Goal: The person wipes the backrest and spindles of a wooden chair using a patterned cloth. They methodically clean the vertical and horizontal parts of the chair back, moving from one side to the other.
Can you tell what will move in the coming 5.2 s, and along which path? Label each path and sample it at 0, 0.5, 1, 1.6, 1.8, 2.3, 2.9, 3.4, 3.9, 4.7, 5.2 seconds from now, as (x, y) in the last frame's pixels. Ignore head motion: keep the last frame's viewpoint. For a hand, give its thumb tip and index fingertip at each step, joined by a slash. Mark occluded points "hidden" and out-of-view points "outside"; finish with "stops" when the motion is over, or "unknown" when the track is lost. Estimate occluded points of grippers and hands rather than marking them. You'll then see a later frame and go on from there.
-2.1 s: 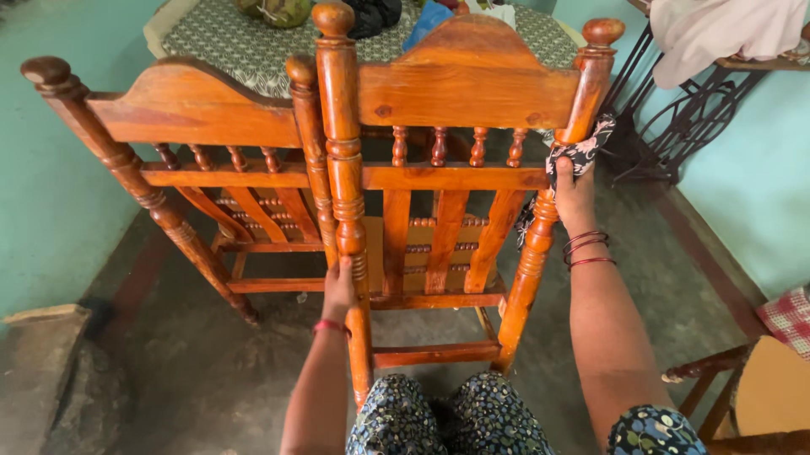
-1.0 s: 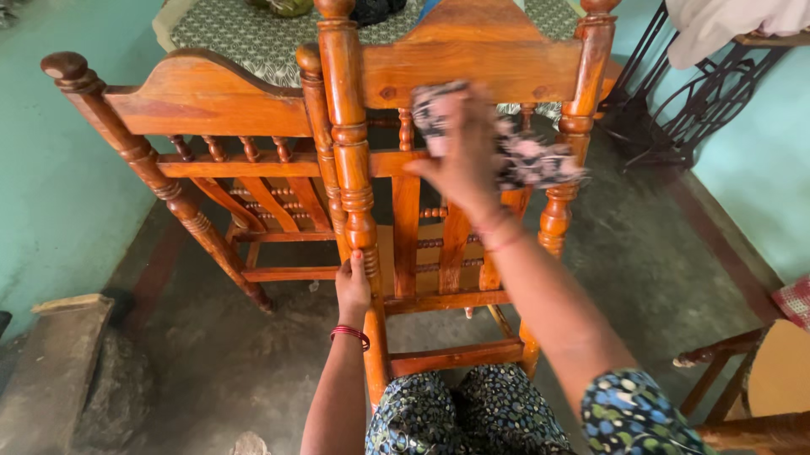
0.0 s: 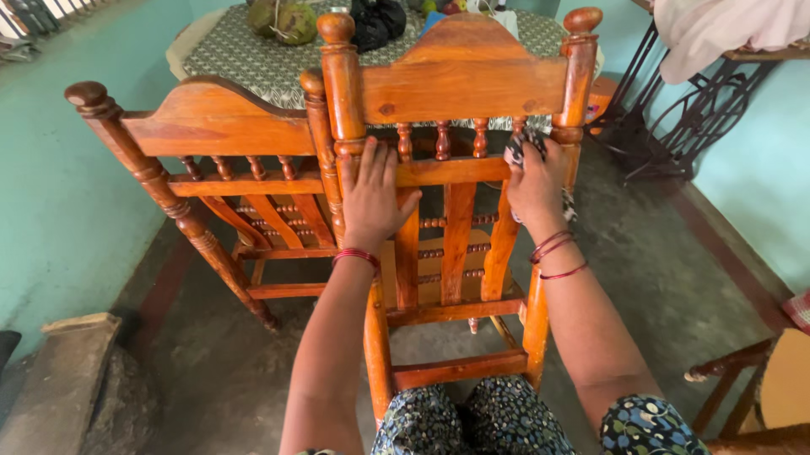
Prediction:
black and pink patterned cloth: (529, 152) (430, 122) (455, 138) (478, 146) (476, 188) (511, 137) (559, 139) (545, 261) (554, 181) (544, 298) (505, 203)
left hand: (420, 191)/(389, 146) (416, 188)/(386, 154) (419, 188)/(384, 153) (418, 190)/(385, 154) (417, 190)/(383, 155) (410, 223)/(390, 152) stops
right hand: (507, 162)/(516, 133) (426, 145)/(418, 122) (445, 174)/(449, 151) (493, 169)/(475, 144) (489, 206)/(470, 186) (514, 165)/(496, 143) (549, 153)/(556, 128) (540, 274)/(545, 251) (536, 199)/(552, 170) (532, 309)/(539, 286) (484, 218)/(498, 192)

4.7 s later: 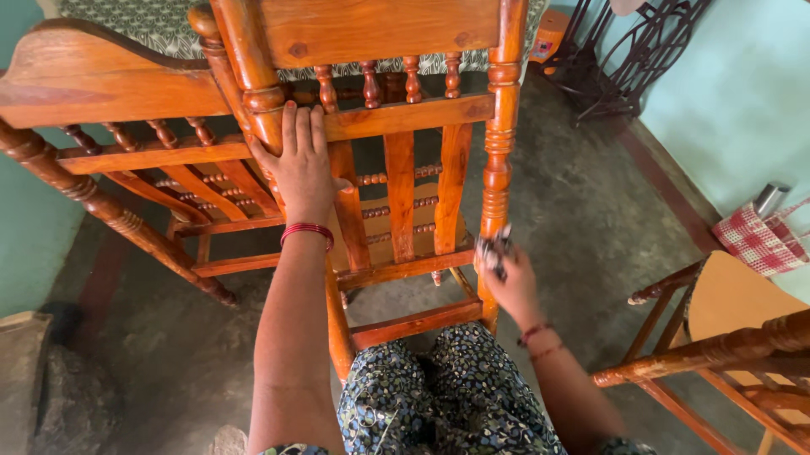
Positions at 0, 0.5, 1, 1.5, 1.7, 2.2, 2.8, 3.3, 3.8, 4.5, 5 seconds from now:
black and pink patterned cloth: (495, 252) (451, 157) (442, 243) (424, 176) (419, 206) (417, 246) (374, 228) (388, 265) (413, 213) (415, 180) (412, 188)
right hand: (484, 264)/(490, 240) (431, 174)/(443, 145) (441, 263)/(437, 241) (419, 195)/(416, 171) (418, 221)/(418, 201) (415, 265)/(425, 232) (379, 248)/(374, 236) (390, 276)/(395, 268) (423, 221)/(415, 196) (424, 195)/(416, 162) (412, 196)/(415, 163)

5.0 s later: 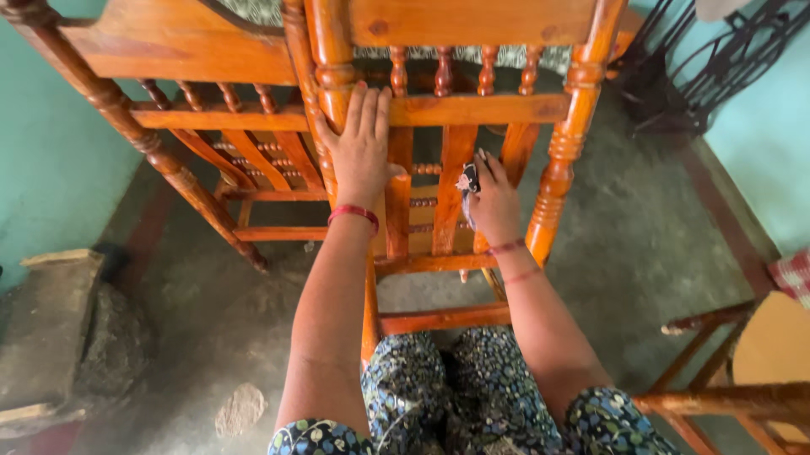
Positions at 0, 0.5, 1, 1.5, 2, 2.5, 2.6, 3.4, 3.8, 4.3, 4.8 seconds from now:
black and pink patterned cloth: (470, 182) (426, 151) (419, 177) (417, 185) (426, 197) (425, 204) (433, 206) (344, 104) (333, 130) (332, 166) (353, 209)
left hand: (403, 175)/(383, 88) (402, 174)/(383, 87) (401, 172)/(383, 89) (397, 167)/(381, 88) (393, 156)/(383, 88) (396, 169)/(384, 93) (400, 173)/(387, 99) (369, 178)/(326, 148) (384, 175)/(375, 163) (381, 217)/(359, 197) (357, 256)/(358, 221)
right hand: (468, 190)/(477, 157) (433, 164)/(437, 132) (434, 196)/(428, 164) (421, 164)/(427, 162) (420, 170)/(426, 171) (418, 182)/(422, 177) (417, 177)/(425, 176) (341, 108)/(353, 49) (322, 168)/(319, 143) (329, 163)/(323, 137) (342, 244)/(322, 230)

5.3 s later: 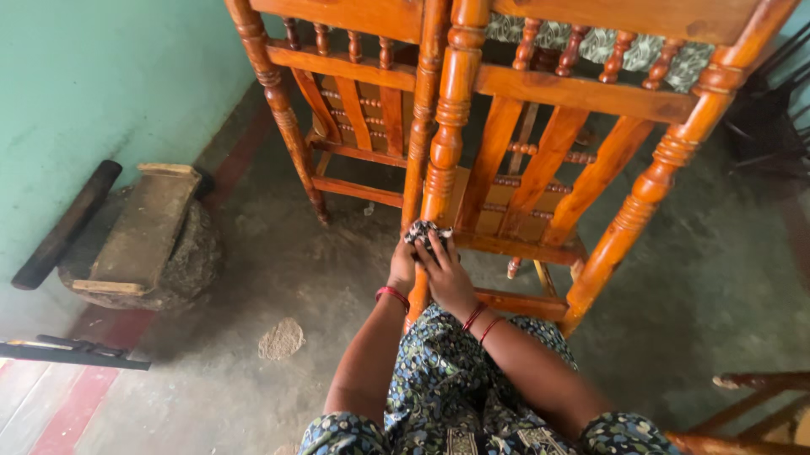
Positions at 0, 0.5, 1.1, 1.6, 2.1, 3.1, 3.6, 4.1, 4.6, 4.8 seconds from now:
black and pink patterned cloth: (427, 235) (445, 181) (441, 286) (544, 298) (478, 234) (530, 227) (587, 159) (552, 194) (597, 162) (554, 225)
left hand: (412, 245)/(418, 225) (414, 177)/(430, 173) (444, 213)/(419, 187) (466, 171)/(480, 141) (469, 164)/(475, 141) (474, 163)/(475, 156) stops
right hand: (424, 270)/(417, 246) (434, 205)/(422, 181) (452, 296)/(443, 287) (550, 307)/(539, 298) (473, 248)/(470, 239) (545, 231)/(553, 205) (587, 183)/(607, 147) (564, 208)/(559, 185) (606, 174)/(622, 147) (565, 233)/(569, 209)

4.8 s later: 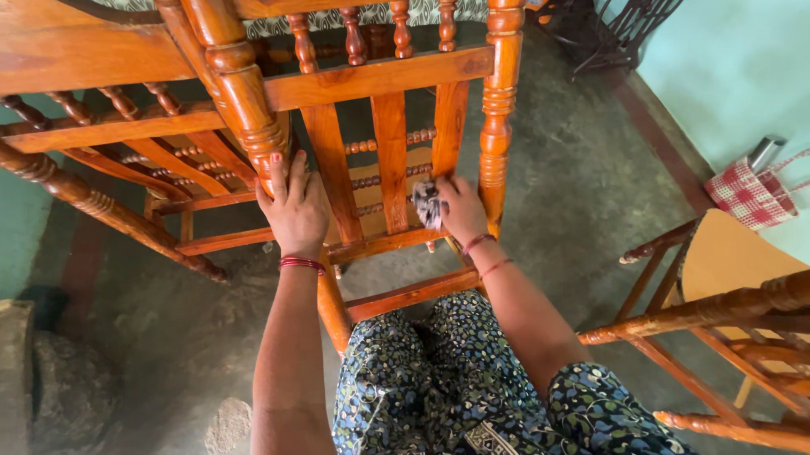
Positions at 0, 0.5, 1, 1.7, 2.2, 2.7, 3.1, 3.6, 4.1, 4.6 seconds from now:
black and pink patterned cloth: (429, 203) (477, 101) (475, 209) (487, 78) (502, 91) (477, 231) (559, 180) (481, 144) (506, 242) (478, 140)
right hand: (442, 206)/(435, 183) (475, 98)/(510, 43) (480, 226)/(466, 204) (475, 77)/(500, 28) (520, 90)/(538, 44) (485, 244)/(487, 211) (582, 174)/(570, 162) (477, 186)/(483, 154) (514, 238)/(523, 222) (466, 162)/(467, 129)

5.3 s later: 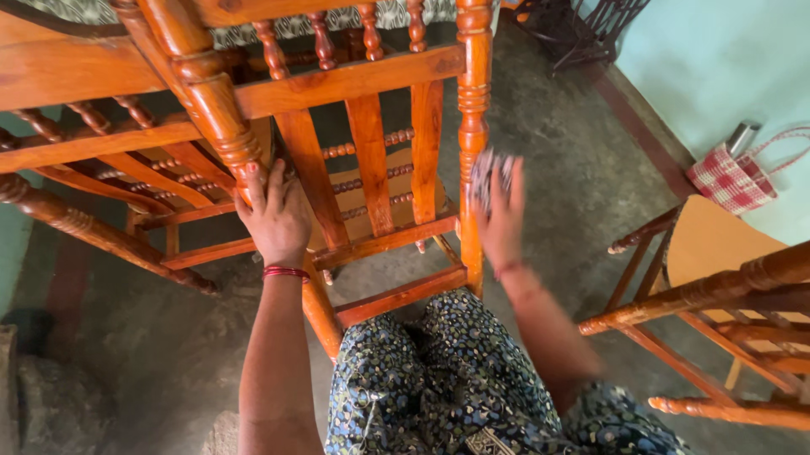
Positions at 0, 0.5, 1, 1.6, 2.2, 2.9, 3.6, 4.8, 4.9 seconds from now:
black and pink patterned cloth: (490, 178) (474, 181) (468, 249) (472, 193) (475, 99) (512, 98) (476, 97) outside outside
right hand: (478, 200)/(497, 167) (452, 213)/(457, 177) (478, 264)/(467, 241) (473, 225)/(467, 205) (454, 115)/(492, 68) (494, 122)/(524, 89) (462, 133)/(464, 99) unknown

